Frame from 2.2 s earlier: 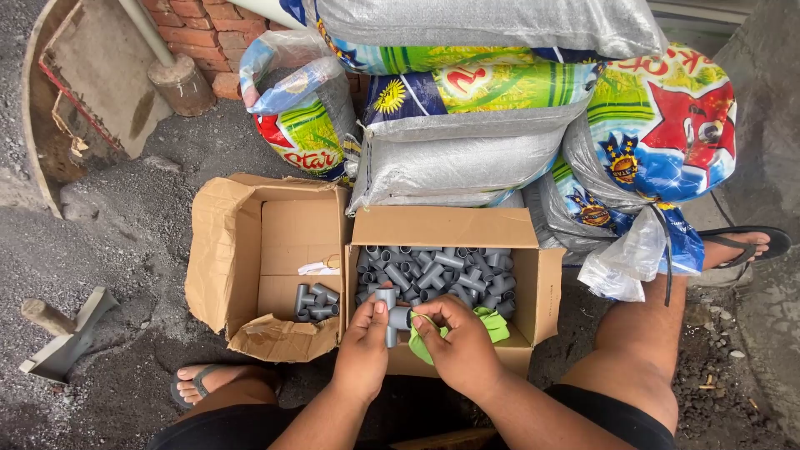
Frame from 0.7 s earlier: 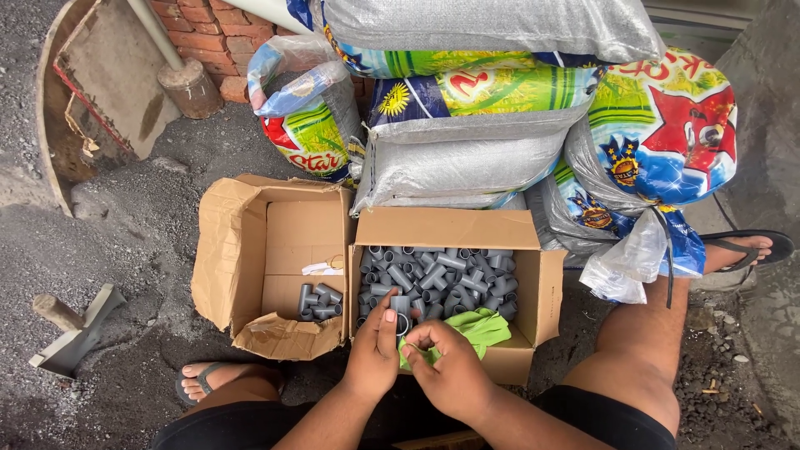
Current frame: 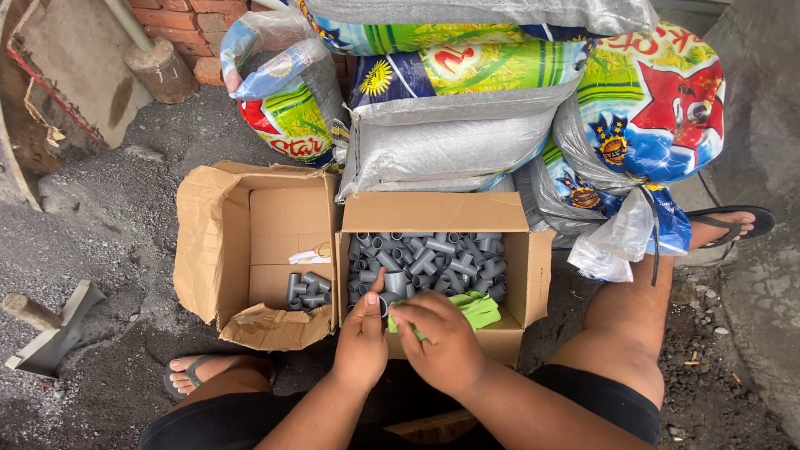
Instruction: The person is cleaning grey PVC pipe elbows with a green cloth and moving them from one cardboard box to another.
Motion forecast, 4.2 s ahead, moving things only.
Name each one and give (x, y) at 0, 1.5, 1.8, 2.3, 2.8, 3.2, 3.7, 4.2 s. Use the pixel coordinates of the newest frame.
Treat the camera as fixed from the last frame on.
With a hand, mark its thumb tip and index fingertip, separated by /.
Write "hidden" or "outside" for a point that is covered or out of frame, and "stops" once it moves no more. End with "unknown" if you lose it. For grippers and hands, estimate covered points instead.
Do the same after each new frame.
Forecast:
grey PVC tee fitting: (388, 305) (390, 324) (393, 319) (390, 321) (385, 317) (389, 314) stops
left hand: (373, 296)/(383, 272) (384, 300)/(395, 309) (376, 298)/(401, 312) (382, 305)/(393, 319) (382, 304)/(385, 301) (379, 302)/(385, 296) (373, 299)/(372, 284) (387, 302)/(382, 289)
right hand: (397, 318)/(390, 311) (398, 332)/(389, 331) (403, 318)/(396, 311) (404, 322)/(396, 313) (402, 323)/(396, 309) (406, 312)/(401, 295) (398, 327)/(391, 311) (404, 322)/(400, 309)

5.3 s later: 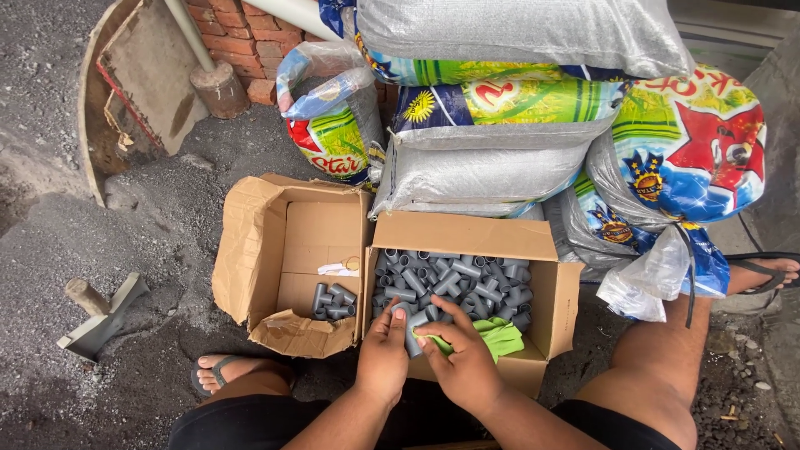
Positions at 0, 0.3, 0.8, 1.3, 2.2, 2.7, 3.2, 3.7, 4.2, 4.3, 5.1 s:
green cloth: (491, 337) (490, 337) (485, 335) (457, 344) (480, 328) (502, 317) (517, 322) (517, 323) (490, 315) (484, 318) (471, 331)
grey PVC tee fitting: (414, 328) (410, 325) (411, 324) (391, 312) (300, 306) stops
grey PVC tee fitting: hidden hidden hidden hidden hidden hidden hidden (399, 287) (442, 297) (449, 305) (454, 306)
left hand: (401, 309)/(403, 297) (392, 306)/(394, 293) (397, 308)/(399, 296) (373, 304)/(371, 301) (381, 295)/(381, 294) (440, 311)/(437, 285) (411, 325)/(410, 300) (401, 293)/(397, 283) (441, 296)/(433, 286) (448, 309)/(439, 293) (448, 324)/(439, 283)
right hand: (424, 340)/(418, 331) (424, 342)/(416, 333) (426, 329)/(422, 319) (454, 309)/(451, 302) (491, 279)/(490, 276) (489, 297)/(491, 298) (472, 331)/(478, 309) (478, 322)/(489, 314) (488, 305)/(482, 295) (481, 315)/(475, 302) (462, 336)/(463, 312)

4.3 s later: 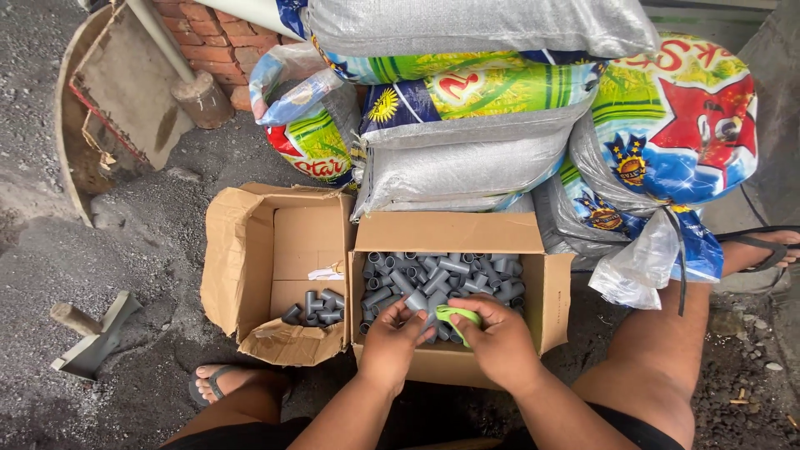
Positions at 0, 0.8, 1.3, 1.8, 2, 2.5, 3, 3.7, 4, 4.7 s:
green cloth: (458, 320) (432, 339) (438, 346) (426, 348) (445, 342) (439, 345) (438, 347) (450, 347) (452, 345) (444, 347)
grey PVC tee fitting: (424, 307) (421, 311) (385, 324) (384, 327) (397, 322) (403, 318) (411, 325) (413, 326) (406, 324) (402, 330)
left hand: (421, 313)/(415, 296) (414, 330)/(407, 288) (381, 341)/(379, 307) (371, 330)/(372, 304) (385, 331)/(386, 301) (401, 341)/(379, 298) (406, 345)/(406, 308) (398, 338)/(416, 321) (410, 344)/(413, 319) (410, 345)/(412, 321)
right hand: (453, 317)/(448, 304) (425, 343)/(421, 320) (393, 352)/(388, 340) (404, 339)/(405, 328) (401, 355)/(404, 348) (426, 332)/(424, 326) (425, 332)/(426, 321) (406, 351)/(403, 341) (418, 348)/(416, 333) (418, 338)/(420, 326)

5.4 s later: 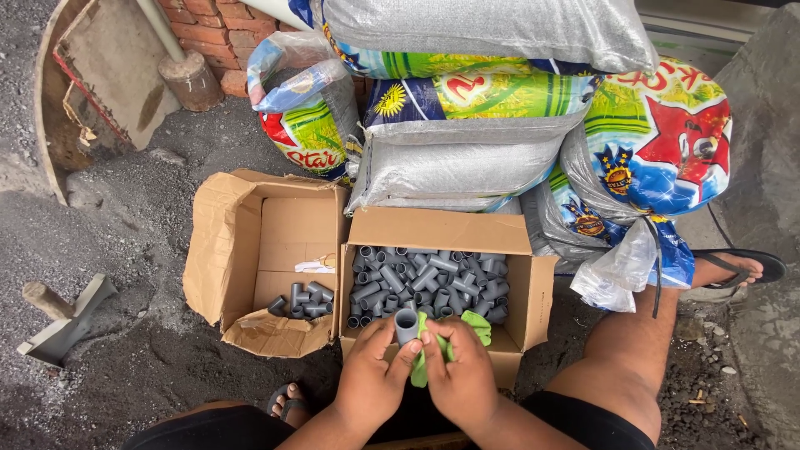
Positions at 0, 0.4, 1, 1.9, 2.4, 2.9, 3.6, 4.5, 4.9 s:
green cloth: (450, 339) (454, 339) (453, 336) (449, 338) (443, 339) (448, 339) (437, 325) (468, 328) (471, 330)
grey PVC tee fitting: (406, 326) (402, 325) (406, 324) (399, 320) (386, 318) (391, 318) (385, 311) (403, 317) (404, 324)
left hand: (415, 343)/(411, 315) (411, 342)/(400, 318) (414, 341)/(403, 313) (406, 337)/(389, 308) (399, 325)/(403, 319) (407, 325)/(403, 313) (400, 319)/(401, 311) (408, 327)/(395, 305) (400, 317)/(403, 317)
right hand: (425, 339)/(427, 328) (422, 347)/(425, 336) (429, 333)/(431, 328) (426, 334)/(427, 332) (413, 340)/(413, 319) (724, 299)/(728, 285) (535, 318)/(541, 299) (423, 329)/(423, 312) (417, 338)/(417, 327)

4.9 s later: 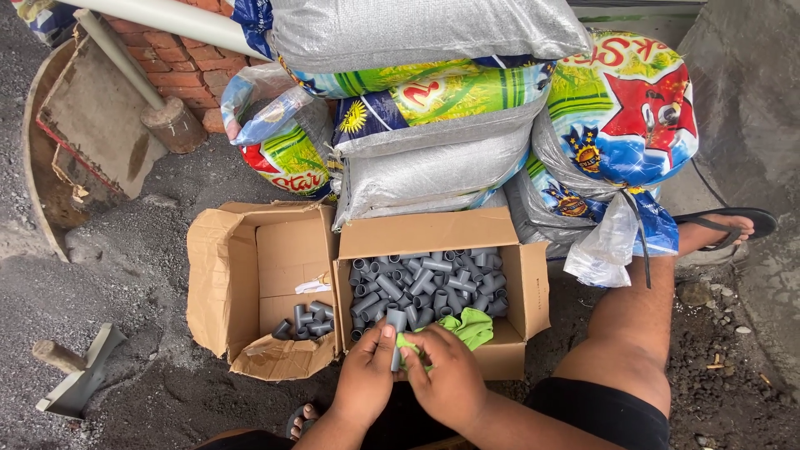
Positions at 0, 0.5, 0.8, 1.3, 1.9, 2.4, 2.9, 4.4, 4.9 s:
green cloth: (460, 331) (461, 333) (463, 332) (460, 334) (457, 334) (453, 336) (453, 332) (445, 341) (443, 339)
grey PVC tee fitting: (396, 335) (396, 341) (395, 343) (397, 343) (394, 352) (398, 343) (401, 327) (382, 344) (395, 356)
left hand: (389, 328)/(395, 328) (382, 326)/(391, 355) (379, 329)/(395, 353) (378, 327)/(386, 362) (384, 330)/(392, 365) (382, 331)/(391, 346) (380, 327)/(377, 349) (364, 321)/(376, 325) (393, 330)/(393, 333)
right hand: (407, 347)/(407, 337) (399, 352)/(397, 339) (397, 354)/(389, 336) (403, 342)/(398, 321) (400, 351)/(392, 331) (407, 342)/(404, 318) (396, 356)/(386, 332) (394, 359)/(387, 343) (395, 357)/(393, 337)

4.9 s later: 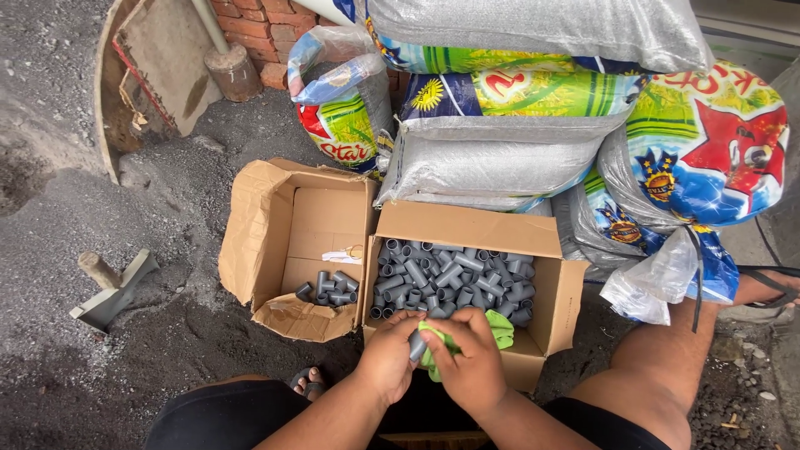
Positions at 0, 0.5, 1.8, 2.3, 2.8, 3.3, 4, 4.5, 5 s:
grey PVC tee fitting: (421, 340) (418, 336) (414, 313) (421, 314) (411, 311) stops
left hand: (424, 315)/(423, 317) (418, 304)/(428, 318) (422, 320)/(411, 292) (426, 322)/(415, 291) (418, 316)/(413, 288) (419, 317)/(415, 288) (407, 305)/(404, 285) (417, 315)/(407, 287) (416, 314)/(407, 288)
right hand: (425, 341)/(427, 321) (428, 336)/(428, 312) (419, 339)/(428, 303) (421, 344)/(432, 313) (407, 360)/(435, 292) (419, 343)/(432, 289) (431, 325)/(428, 297) (430, 326)/(432, 306) (432, 324)/(430, 321)

